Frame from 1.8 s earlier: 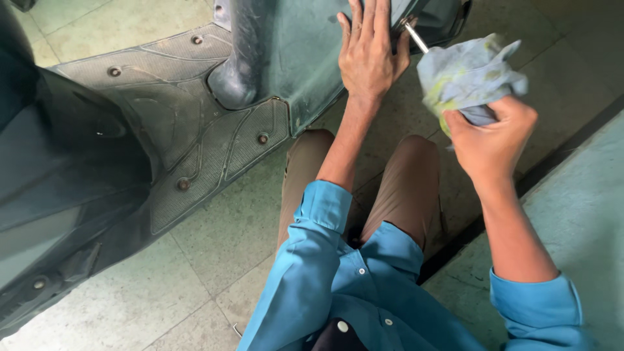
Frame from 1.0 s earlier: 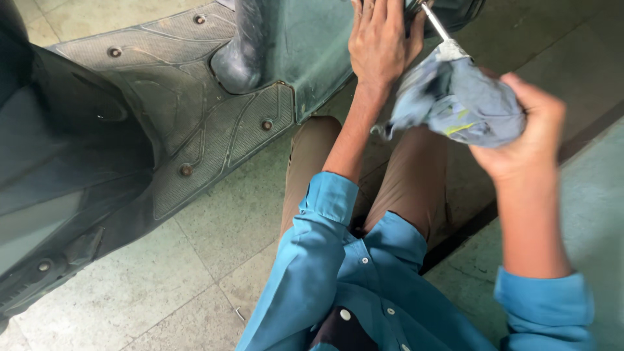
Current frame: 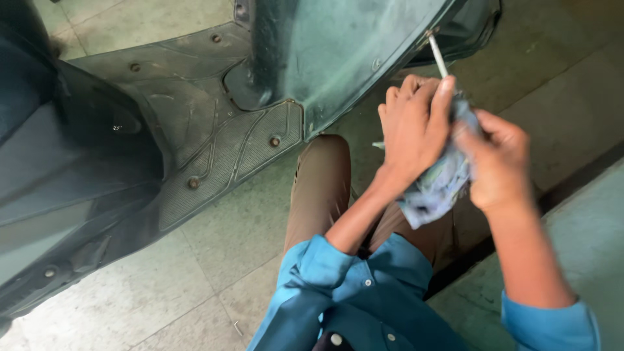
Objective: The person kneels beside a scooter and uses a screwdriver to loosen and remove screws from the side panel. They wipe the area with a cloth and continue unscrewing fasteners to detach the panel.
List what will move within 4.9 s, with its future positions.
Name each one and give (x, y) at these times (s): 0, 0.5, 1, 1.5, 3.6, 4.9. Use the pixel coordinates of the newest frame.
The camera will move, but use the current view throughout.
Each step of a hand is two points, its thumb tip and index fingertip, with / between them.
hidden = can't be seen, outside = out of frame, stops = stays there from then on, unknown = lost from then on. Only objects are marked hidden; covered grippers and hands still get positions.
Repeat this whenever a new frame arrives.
blue-grey cloth rag: (441, 177) (383, 203) (391, 255) (403, 252) (277, 159) (403, 118)
teal-handled screwdriver: (446, 76) (459, 181) (402, 233) (446, 223) (493, 213) (432, 187)
left hand: (449, 90)/(444, 89) (452, 210)/(451, 191) (386, 241)/(383, 231) (419, 240)/(416, 216) (258, 135)/(254, 133) (425, 83)/(425, 72)
right hand: (459, 122)/(457, 106) (451, 180)/(449, 171) (459, 183)/(443, 177) (481, 215)/(451, 214) (481, 221)/(485, 222) (420, 142)/(431, 120)

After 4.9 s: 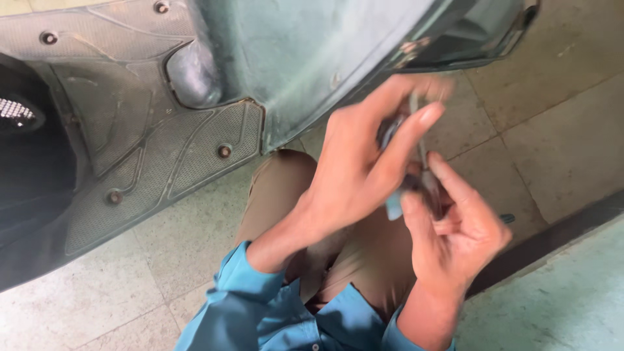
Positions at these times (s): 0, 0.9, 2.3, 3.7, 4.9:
blue-grey cloth rag: (395, 166) (397, 134) (351, 89) (379, 167) (357, 138)
brown-handled flat screwdriver: (427, 175) (444, 139) (434, 121) (431, 139) (424, 110)
left hand: (439, 119)/(444, 91) (451, 94)/(448, 59) (373, 61)/(370, 39) (410, 65)/(421, 88) (369, 53)/(352, 69)
right hand: (421, 189)/(444, 157) (443, 150)/(451, 122) (436, 133)/(429, 106) (477, 113)/(423, 121) (429, 110)/(396, 125)

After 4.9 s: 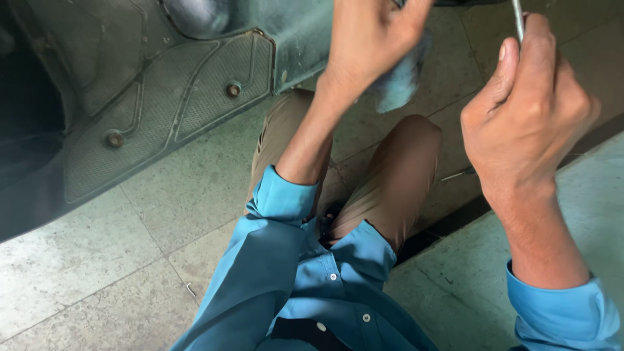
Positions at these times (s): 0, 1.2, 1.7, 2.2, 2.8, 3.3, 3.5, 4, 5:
blue-grey cloth rag: (400, 78) (450, 104) (458, 97) (451, 92) (454, 102) (450, 105) (453, 107) (434, 96) (400, 75)
teal-handled screwdriver: (460, 175) (460, 175) (460, 175) (460, 175) (460, 175) (460, 175) (460, 175) (443, 181) (430, 187)
brown-handled flat screwdriver: (521, 29) (529, 53) (545, 44) (522, 43) (526, 53) (528, 55) (541, 64) hidden hidden
left hand: outside/(402, 2) outside/(522, 17) outside/(538, 1) outside outside/(510, 21) outside/(507, 13) outside/(511, 16) (460, 5)/(442, 10) (409, 36)/(395, 42)
right hand: (530, 28)/(481, 49) (530, 61)/(512, 68) (554, 37)/(520, 47) (525, 33)/(509, 17) (517, 47)/(530, 1) (523, 59)/(551, 1) (524, 47)/(529, 13) (476, 161)/(471, 163) (450, 184)/(441, 182)

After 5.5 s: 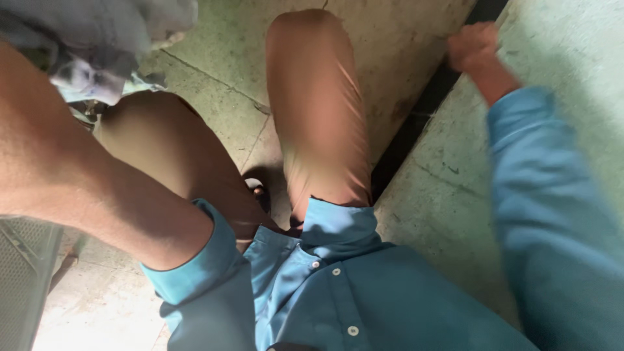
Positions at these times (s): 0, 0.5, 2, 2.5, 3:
blue-grey cloth rag: hidden hidden (180, 62) (136, 70) (75, 80)
teal-handled screwdriver: (422, 72) (453, 93) hidden hidden outside
right hand: (457, 57)/(459, 51) (466, 85)/(459, 86) (441, 14)/(453, 11) (458, 47)/(465, 38) outside

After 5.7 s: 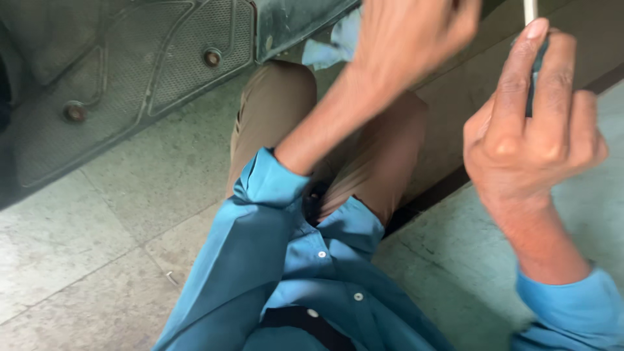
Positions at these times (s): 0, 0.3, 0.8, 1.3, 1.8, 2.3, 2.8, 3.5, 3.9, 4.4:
blue-grey cloth rag: hidden (468, 138) (472, 83) (440, 100) outside outside outside outside (456, 85) (465, 65)
teal-handled screwdriver: (534, 44) (541, 51) (555, 22) (518, 38) (517, 77) (524, 68) (534, 66) (551, 68) (571, 39) (568, 38)
right hand: (530, 68)/(543, 23) (523, 99)/(559, 41) (584, 25)/(532, 50) (508, 69)/(529, 41) (534, 106)/(519, 49) (532, 96)/(526, 31) (524, 91)/(557, 22) (559, 96)/(557, 56) (552, 86)/(606, 26) (566, 94)/(583, 40)

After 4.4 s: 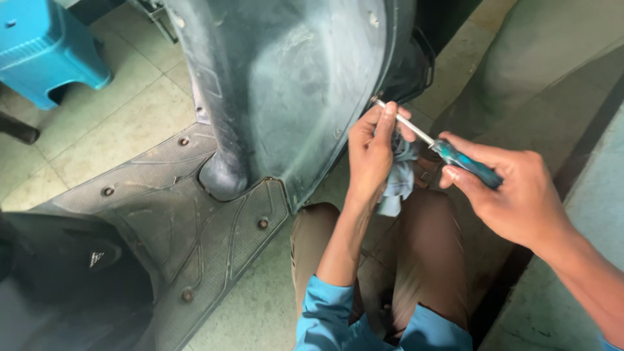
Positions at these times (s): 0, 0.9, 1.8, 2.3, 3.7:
blue-grey cloth rag: (398, 175) (400, 173) (404, 163) (399, 169) (415, 182)
right hand: (456, 175)/(451, 144) (459, 163)/(449, 142) (434, 176)/(439, 143) (435, 166)/(439, 145) (436, 168)/(447, 128)

